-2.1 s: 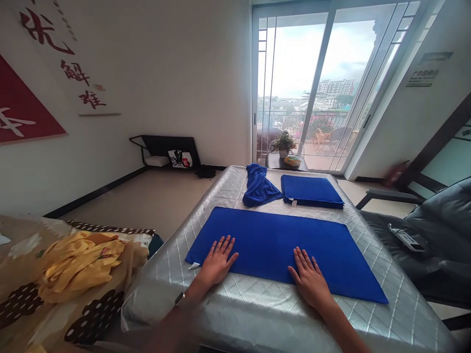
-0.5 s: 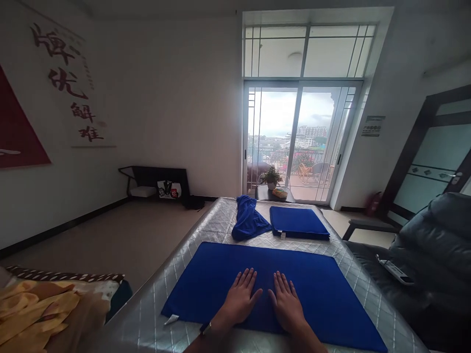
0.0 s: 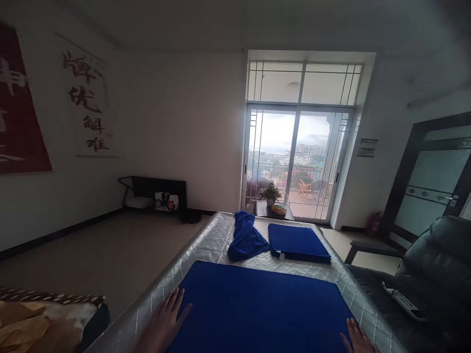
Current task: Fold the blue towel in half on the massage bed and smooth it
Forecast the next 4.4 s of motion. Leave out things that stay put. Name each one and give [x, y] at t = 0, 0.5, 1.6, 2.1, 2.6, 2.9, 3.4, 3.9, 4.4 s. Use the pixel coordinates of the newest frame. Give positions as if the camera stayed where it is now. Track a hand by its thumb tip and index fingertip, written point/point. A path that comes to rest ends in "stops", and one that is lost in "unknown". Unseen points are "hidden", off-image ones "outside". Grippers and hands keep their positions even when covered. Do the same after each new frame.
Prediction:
left hand: [182, 313]/[191, 299] [186, 305]/[180, 290] [192, 295]/[183, 282] [192, 292]/[182, 280] [265, 285]/[262, 274] [261, 285]/[257, 272] [210, 270]/[204, 262] stops

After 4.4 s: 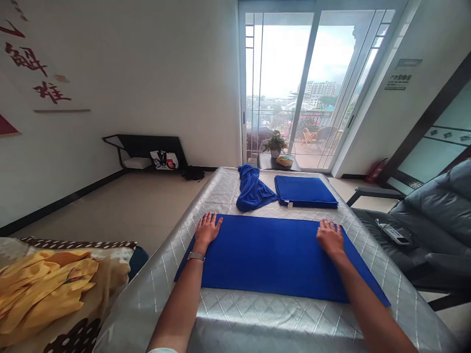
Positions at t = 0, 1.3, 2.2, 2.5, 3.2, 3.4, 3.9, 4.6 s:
left hand: [222, 219]/[215, 213] [221, 219]/[215, 213] [221, 219]/[215, 213] [220, 219]/[214, 213] [253, 219]/[247, 212] [278, 227]/[274, 218] [235, 220]/[231, 213] [231, 219]/[227, 212]
right hand: [320, 228]/[320, 220] [331, 230]/[334, 223] [315, 231]/[317, 222] [335, 233]/[338, 225] [333, 232]/[337, 224] [333, 232]/[336, 224] [334, 232]/[336, 224] [268, 227]/[270, 218]

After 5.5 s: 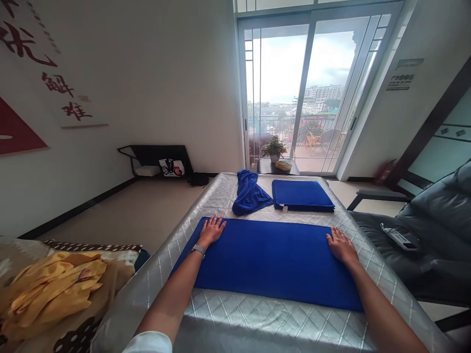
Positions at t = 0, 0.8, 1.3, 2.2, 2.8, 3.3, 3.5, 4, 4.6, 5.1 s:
right hand: [328, 235]/[333, 228] [329, 235]/[333, 228] [306, 230]/[308, 221] [325, 236]/[331, 228] [325, 235]/[329, 227] [325, 236]/[330, 227] [325, 236]/[329, 228] [325, 236]/[329, 227] [262, 239]/[265, 228] [283, 245]/[287, 234]

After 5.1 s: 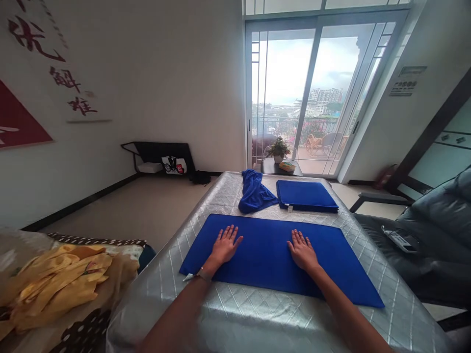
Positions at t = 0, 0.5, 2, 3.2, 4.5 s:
left hand: [240, 239]/[238, 228] [213, 240]/[208, 230] [203, 259]/[193, 245] [202, 254]/[195, 241] [207, 239]/[200, 230]
right hand: [289, 243]/[293, 233] [337, 253]/[341, 244] [347, 282]/[350, 268] [344, 275]/[345, 260] [344, 254]/[348, 244]

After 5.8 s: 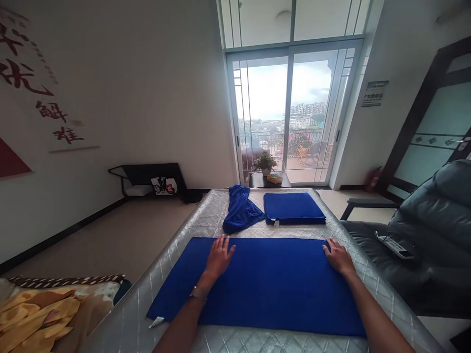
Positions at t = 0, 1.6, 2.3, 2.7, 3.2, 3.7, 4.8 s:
blue towel: [261, 278] [262, 279] [218, 284] [222, 281] [217, 285] [221, 287] [259, 335]
left hand: [234, 246]/[230, 238] [308, 305]/[312, 300] [157, 314]/[158, 319] [162, 308]/[161, 316] [162, 310]/[165, 312] [153, 285]/[148, 283] [179, 282]/[174, 267]

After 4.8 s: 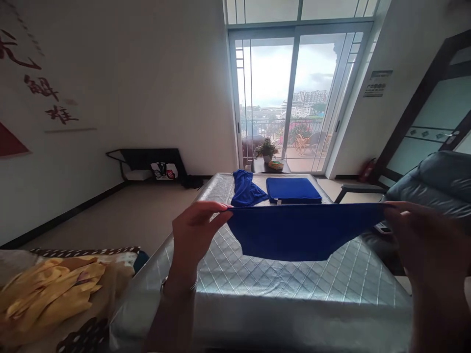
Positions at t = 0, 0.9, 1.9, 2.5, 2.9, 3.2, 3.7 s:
blue towel: [291, 229] [267, 250] [271, 252] [277, 265] [267, 217] [264, 204] [262, 237]
left hand: [232, 214]/[223, 210] [222, 261]/[224, 261] [223, 262]/[224, 258] [209, 240]/[214, 234] [222, 184]/[224, 186] [218, 211]/[220, 209] [226, 255]/[228, 256]
right hand: [383, 210]/[386, 206] [278, 268]/[274, 270] unknown

